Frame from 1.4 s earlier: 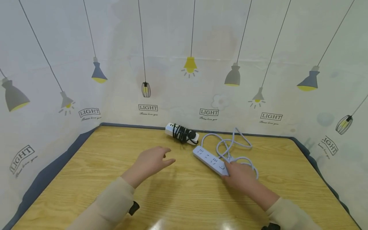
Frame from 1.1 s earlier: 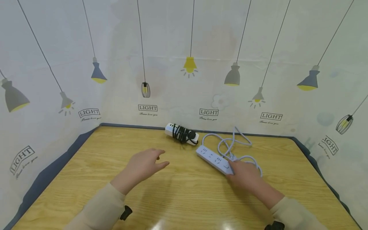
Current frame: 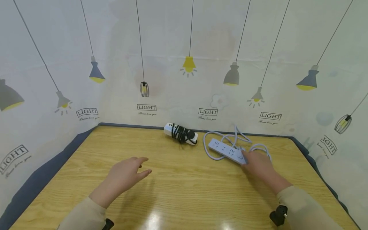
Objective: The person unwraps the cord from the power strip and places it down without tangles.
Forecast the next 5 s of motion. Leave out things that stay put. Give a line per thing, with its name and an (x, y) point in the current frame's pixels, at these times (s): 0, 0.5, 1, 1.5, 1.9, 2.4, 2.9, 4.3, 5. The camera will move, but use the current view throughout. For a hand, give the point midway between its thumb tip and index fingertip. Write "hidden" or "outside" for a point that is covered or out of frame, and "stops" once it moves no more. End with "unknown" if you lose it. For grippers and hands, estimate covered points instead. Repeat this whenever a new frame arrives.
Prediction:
white power strip with black cord: (181, 133) (181, 133) (181, 133) (181, 133) (181, 133) (181, 134) (180, 133) (179, 137) (175, 139)
left hand: (151, 164) (150, 163) (153, 158) (160, 154) (163, 150) (163, 149) (160, 149) (167, 146) (163, 139)
right hand: (240, 156) (242, 151) (240, 150) (216, 143) (200, 138) (193, 134) (190, 134) stops

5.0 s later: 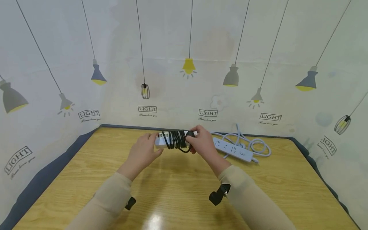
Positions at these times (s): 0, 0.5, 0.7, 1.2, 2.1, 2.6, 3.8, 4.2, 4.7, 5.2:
white power strip with black cord: (175, 139) (175, 142) (175, 142) (179, 141) (182, 143) stops
left hand: (163, 140) (165, 143) (165, 144) (170, 140) (183, 145) stops
right hand: (189, 134) (189, 135) (190, 135) (194, 134) (194, 137) (191, 133) (192, 129) (192, 128) stops

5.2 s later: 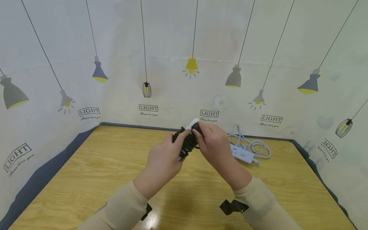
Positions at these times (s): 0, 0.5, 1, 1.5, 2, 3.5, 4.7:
white power strip with black cord: (186, 141) (186, 140) (186, 140) (183, 136) (179, 135) (179, 144) (184, 147)
left hand: (187, 143) (187, 143) (187, 143) (180, 139) (175, 138) (168, 148) (172, 149)
right hand: (195, 126) (196, 125) (197, 123) (201, 128) (197, 142) (186, 171) (192, 167)

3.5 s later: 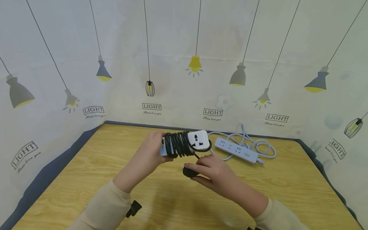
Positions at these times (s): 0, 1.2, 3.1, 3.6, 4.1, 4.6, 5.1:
white power strip with black cord: (182, 144) (187, 146) (203, 143) (205, 154) (204, 159) (192, 151) (180, 140)
left hand: (171, 147) (175, 148) (188, 145) (190, 151) (188, 155) (178, 151) (169, 143)

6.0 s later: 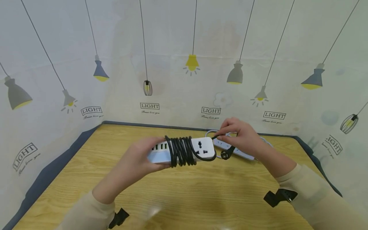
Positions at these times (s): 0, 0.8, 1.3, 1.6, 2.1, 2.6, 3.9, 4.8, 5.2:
white power strip with black cord: (181, 151) (179, 153) (168, 140) (161, 137) (154, 133) (160, 133) (171, 134) (176, 134) (181, 136)
left hand: (169, 152) (168, 153) (158, 145) (152, 141) (146, 138) (151, 138) (161, 139) (167, 138) (171, 140)
right hand: (216, 136) (223, 127) (226, 139) (228, 146) (232, 152) (236, 161) (218, 177) (202, 146) (207, 128)

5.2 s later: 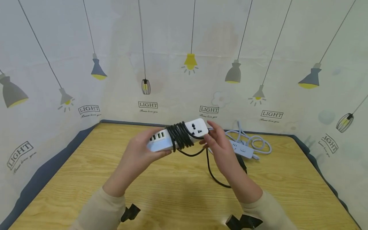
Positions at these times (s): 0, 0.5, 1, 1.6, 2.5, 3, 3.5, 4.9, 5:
white power strip with black cord: (179, 135) (185, 139) (189, 136) (188, 138) (198, 148) (198, 156) (198, 160) (181, 144) (180, 143)
left hand: (169, 139) (174, 142) (178, 139) (181, 142) (187, 151) (187, 158) (188, 161) (173, 148) (172, 147)
right hand: (205, 127) (206, 126) (210, 124) (209, 124) (198, 128) (189, 135) (185, 143) (205, 156) (207, 157)

